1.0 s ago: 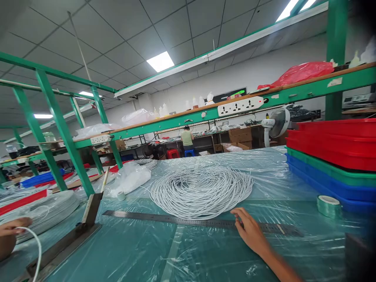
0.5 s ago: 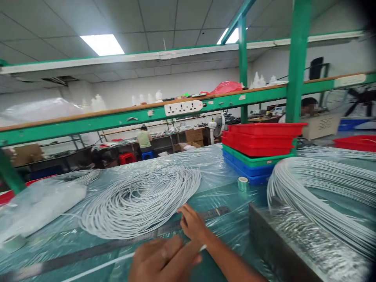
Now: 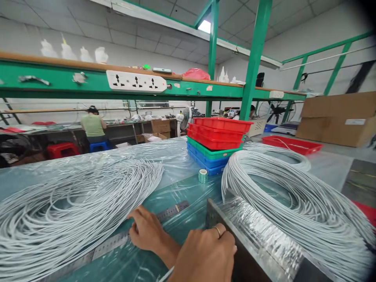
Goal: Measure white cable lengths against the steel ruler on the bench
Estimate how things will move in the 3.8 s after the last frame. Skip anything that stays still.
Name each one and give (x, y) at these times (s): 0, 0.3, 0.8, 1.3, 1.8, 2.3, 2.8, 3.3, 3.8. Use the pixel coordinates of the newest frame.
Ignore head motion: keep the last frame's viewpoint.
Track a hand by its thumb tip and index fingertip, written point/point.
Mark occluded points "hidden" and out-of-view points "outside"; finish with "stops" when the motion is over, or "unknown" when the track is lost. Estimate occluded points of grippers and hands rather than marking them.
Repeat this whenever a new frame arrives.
single white cable: hidden (172, 276) (172, 278) (170, 281) outside outside outside outside outside
right hand: (132, 229)/(126, 220) (131, 230)/(125, 220) (131, 230)/(125, 220) (131, 230)/(126, 221) (130, 229)/(126, 223) (131, 229)/(126, 224) (130, 230)/(125, 226) (130, 231)/(126, 230) (130, 231)/(126, 231)

